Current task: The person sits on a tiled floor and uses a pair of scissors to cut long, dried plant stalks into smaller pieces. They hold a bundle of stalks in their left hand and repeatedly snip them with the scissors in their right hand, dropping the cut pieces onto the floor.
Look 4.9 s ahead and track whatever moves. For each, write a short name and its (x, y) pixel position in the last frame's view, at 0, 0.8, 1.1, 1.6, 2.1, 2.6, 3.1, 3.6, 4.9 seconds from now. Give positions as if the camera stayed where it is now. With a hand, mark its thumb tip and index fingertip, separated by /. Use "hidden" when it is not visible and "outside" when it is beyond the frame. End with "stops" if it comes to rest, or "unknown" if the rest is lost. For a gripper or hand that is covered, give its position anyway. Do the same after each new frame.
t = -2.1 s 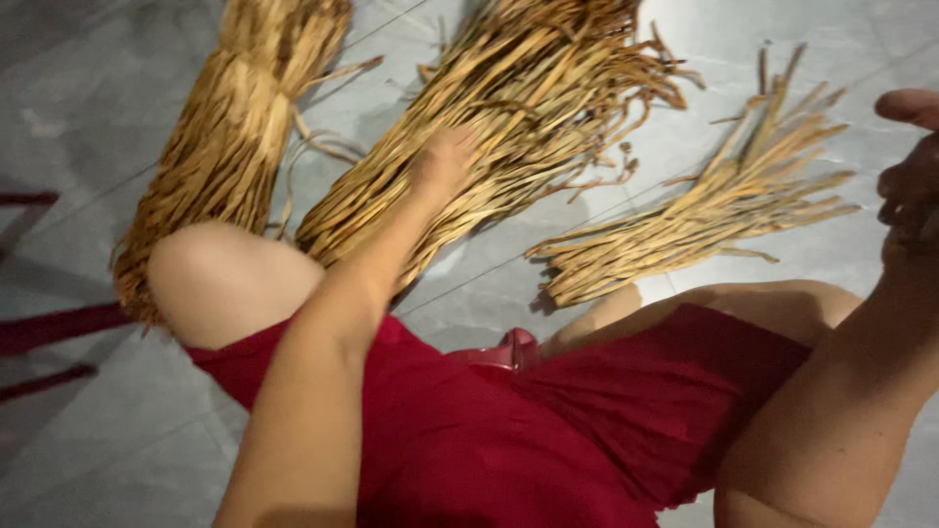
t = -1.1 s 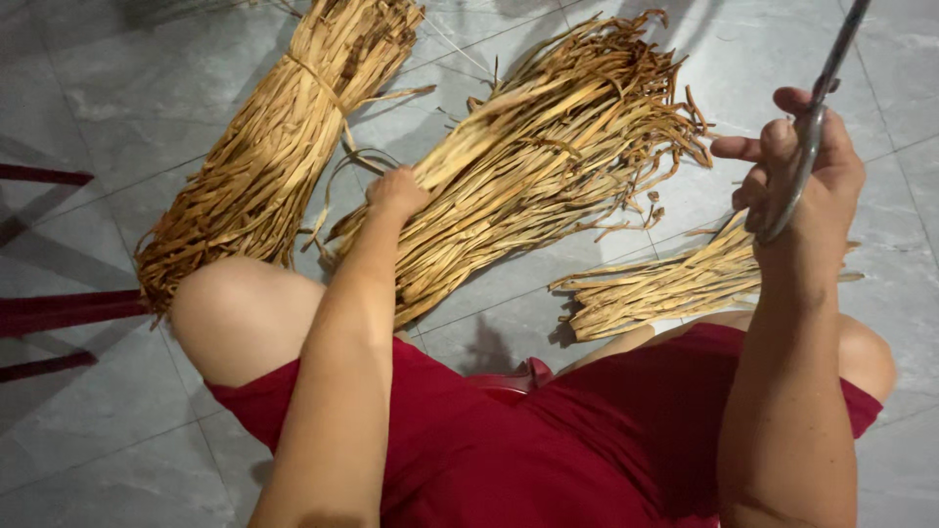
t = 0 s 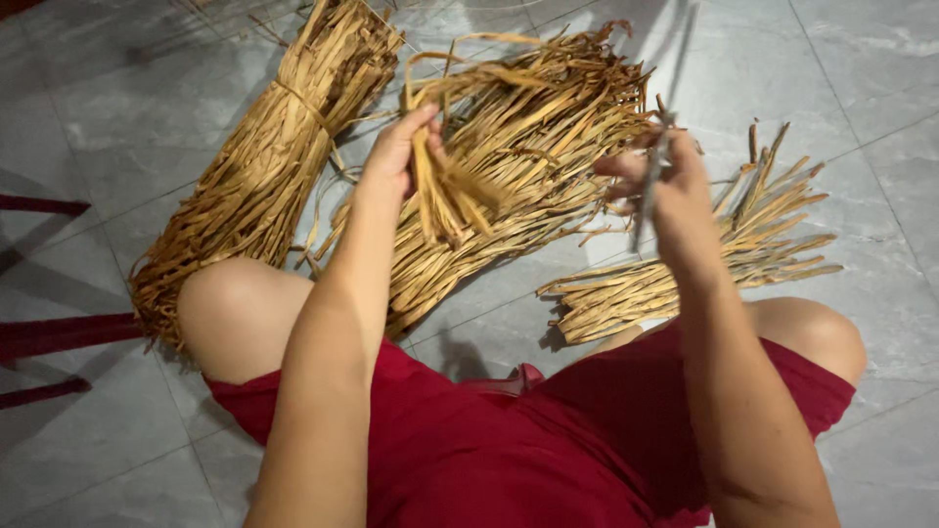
metal scissors: (659, 147) (600, 211) (620, 215) (933, 153) outside (897, 135) (695, 131) (616, 170) (684, 182)
large loose bundle of dried stalks: (491, 183) (491, 183) (491, 183) (491, 183) (503, 175) (459, 129) (400, 141) stops
handful of dried stalks: (433, 154) (568, 175) (573, 184) (917, 214) (919, 163) (841, 137) (656, 126) (583, 160) (411, 133)
left hand: (440, 114)/(439, 122) (472, 169)/(420, 122) (451, 191)/(458, 146) (440, 194)/(438, 170) (512, 259)/(533, 209) (415, 206)/(442, 151) (578, 73)/(630, 24) (557, 184)/(612, 141) (439, 53)/(446, 61)
right hand: (622, 158)/(638, 142) (566, 211)/(562, 190) (574, 219)/(570, 187) outside/(932, 163) (926, 134)/(919, 145) (831, 130)/(827, 98) (645, 127)/(633, 94) (606, 127)/(571, 137) (655, 204)/(674, 175)

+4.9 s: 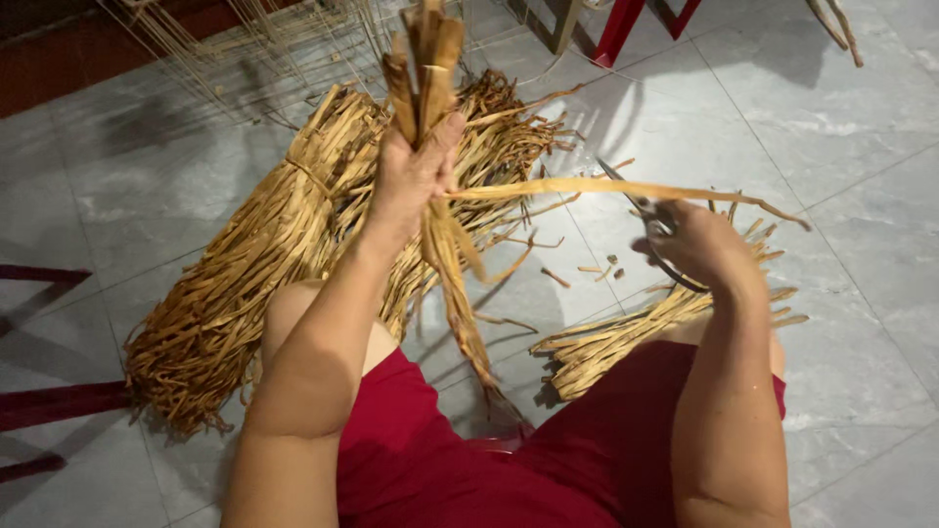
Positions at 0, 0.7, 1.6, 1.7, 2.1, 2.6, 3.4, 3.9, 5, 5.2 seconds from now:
metal scissors: (653, 223) (887, 240) (625, 196) (622, 195) (612, 175) (630, 165) (605, 222) (644, 214) (612, 217) (641, 214)
handful of dried stalks: (433, 183) (393, 199) (476, 231) (474, 231) (488, 225) (525, 229) (510, 212) (496, 225) (487, 224) (485, 223)
left hand: (459, 122)/(461, 129) (428, 159)/(423, 150) (528, 208)/(527, 210) (527, 209)/(525, 204) (536, 215)/(520, 178) (550, 239)/(551, 202) (554, 207)/(543, 169) (538, 174)/(550, 184) (528, 167)/(533, 174) (525, 167)/(529, 171)
right hand: (632, 242)/(644, 219) (900, 187)/(929, 180) (594, 213)/(608, 161) (593, 214)/(608, 161) (580, 220)/(614, 163) (594, 197)/(627, 149) (583, 254)/(599, 209) (615, 239)/(629, 198) (590, 249)/(602, 210) (609, 230)/(620, 200)

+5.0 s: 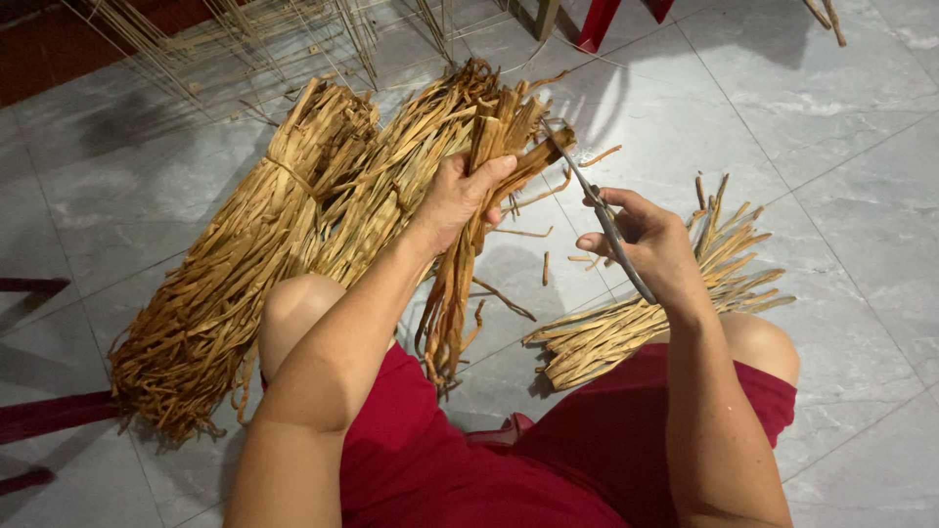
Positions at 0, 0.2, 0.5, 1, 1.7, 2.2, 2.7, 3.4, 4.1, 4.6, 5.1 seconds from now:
metal scissors: (599, 208) (627, 204) (638, 177) (594, 202) (619, 169) (628, 158) (628, 219) (500, 338) (554, 214) (563, 222) (632, 208)
handful of dried stalks: (472, 220) (471, 219) (479, 231) (482, 239) (480, 217) (549, 228) (518, 207) (416, 184) (487, 162) (499, 162) (495, 170)
left hand: (511, 161)/(517, 167) (508, 161)/(514, 165) (537, 220)/(534, 207) (536, 232)/(534, 215) (534, 203)/(533, 181) (570, 256)/(552, 144) (520, 149)/(541, 172) (412, 92)/(425, 79) (489, 175)/(485, 165) (511, 173)/(497, 163) (525, 175)/(521, 112)
right hand: (577, 242)/(588, 201) (595, 221)/(606, 191) (608, 215)/(632, 162) (579, 240)/(593, 178) (585, 207)/(611, 152) (578, 192)/(609, 145) (549, 266)/(594, 201) (517, 379)/(491, 315) (543, 259)/(567, 201) (549, 254)/(562, 214) (613, 247)/(622, 195)

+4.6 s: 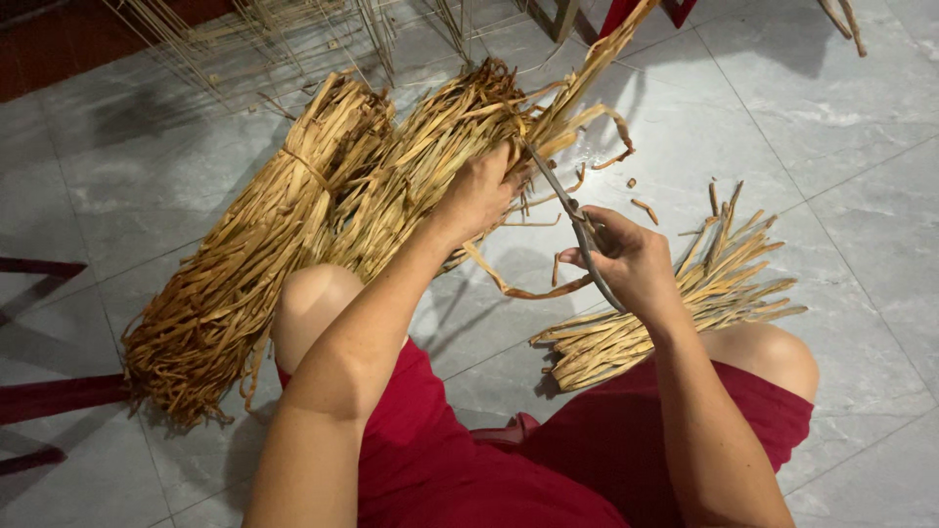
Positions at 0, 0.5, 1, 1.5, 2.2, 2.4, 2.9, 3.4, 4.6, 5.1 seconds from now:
metal scissors: (577, 220) (647, 208) (727, 199) (691, 217) (723, 184) (697, 201) (670, 212) (640, 260) (564, 272) (578, 250)
handful of dried stalks: (514, 158) (510, 165) (523, 168) (513, 145) (507, 151) (509, 151) (496, 185) (433, 213) (394, 238) (395, 250)
left hand: (526, 169)/(512, 159) (540, 171)/(539, 108) (533, 186)/(550, 138) (506, 161)/(515, 107) (503, 169)/(515, 119) (502, 169)/(513, 119) (488, 203)/(503, 157) (415, 233)/(418, 183) (361, 260)/(393, 246) (366, 273)/(396, 264)
right hand: (562, 251)/(576, 212) (627, 247)/(637, 195) (696, 226)/(700, 182) (674, 252)/(678, 201) (690, 204)/(692, 183) (672, 223)/(676, 193) (648, 241)/(647, 217) (627, 284)/(614, 255) (568, 295)/(550, 279) (572, 269)/(561, 260)

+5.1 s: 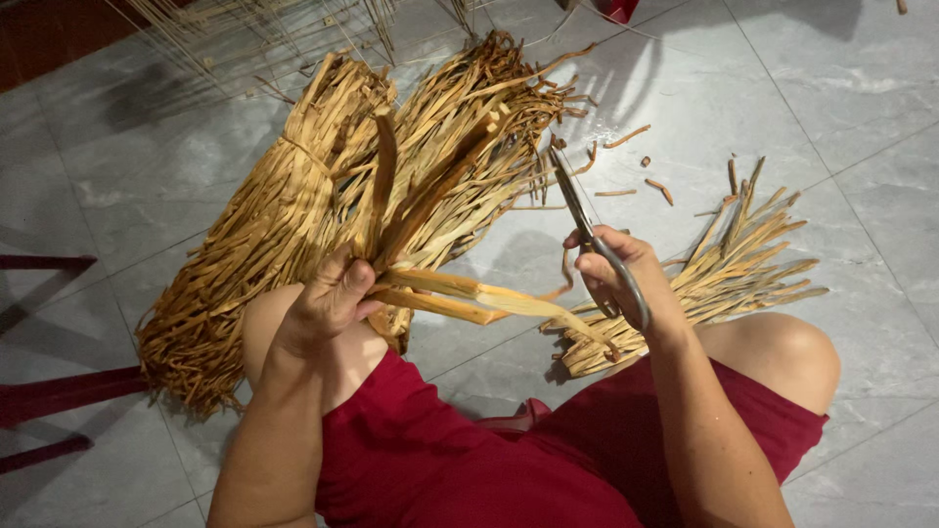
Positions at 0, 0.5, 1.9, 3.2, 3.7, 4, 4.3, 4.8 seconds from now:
metal scissors: (588, 238) (556, 236) (604, 238) (618, 235) (613, 233) (515, 285) (588, 252) (790, 208)
handful of dried stalks: (396, 242) (435, 268) (379, 198) (338, 193) (379, 190) (479, 192) (569, 216) (608, 227)
left hand: (366, 268)/(397, 256) (402, 280)/(444, 276) (352, 198)/(404, 171) (309, 196)/(363, 167) (361, 172)/(407, 149) (487, 192)/(497, 154) (576, 257)/(548, 176) (597, 281)/(600, 252)
right hand: (581, 258)/(570, 248) (552, 256)/(530, 233) (597, 257)/(578, 244) (587, 255)/(597, 225) (562, 264)/(582, 232) (479, 305)/(505, 255) (545, 243)/(561, 220) (793, 173)/(794, 162)

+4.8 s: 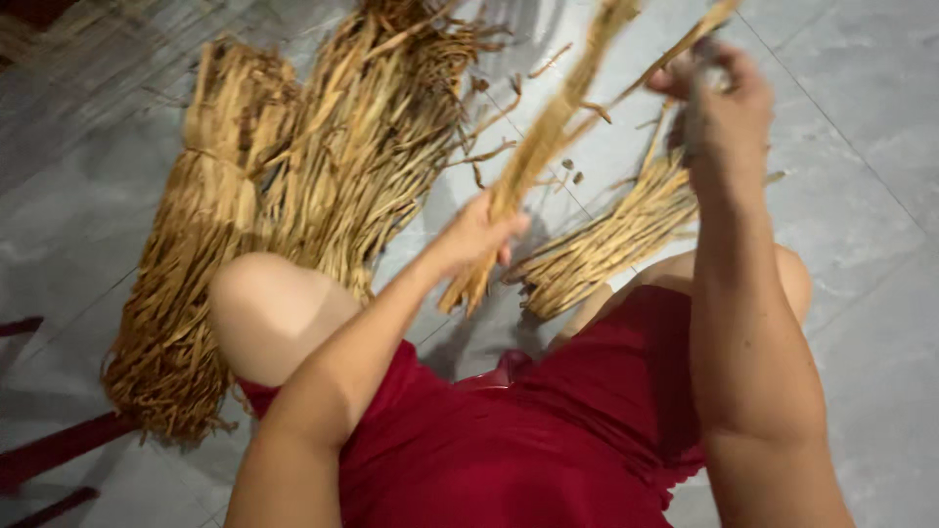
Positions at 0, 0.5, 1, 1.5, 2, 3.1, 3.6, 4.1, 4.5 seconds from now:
metal scissors: (697, 95) outside (935, 173) (775, 135) (681, 101) (649, 42) (651, 40) (592, 69) (465, 111)
handful of dried stalks: (528, 161) (683, 158) (634, 226) hidden hidden hidden hidden hidden hidden
handful of dried stalks: hidden hidden hidden hidden hidden (294, 186) (214, 184) (241, 175) (327, 155)
left hand: (529, 220)/(529, 190) (668, 173)/(670, 133) (593, 259)/(596, 241) (476, 204)/(463, 185) (325, 246)/(281, 227) (296, 240)/(288, 225) (226, 175)/(230, 151) (196, 116)/(229, 136) (289, 98)/(312, 108)
right hand: (690, 56)/(692, 44) outside outside (798, 90)/(794, 104) (695, 55)/(673, 55) (624, 43)/(625, 38) (629, 45)/(629, 36) (553, 86)/(567, 60) (445, 164)/(458, 122)

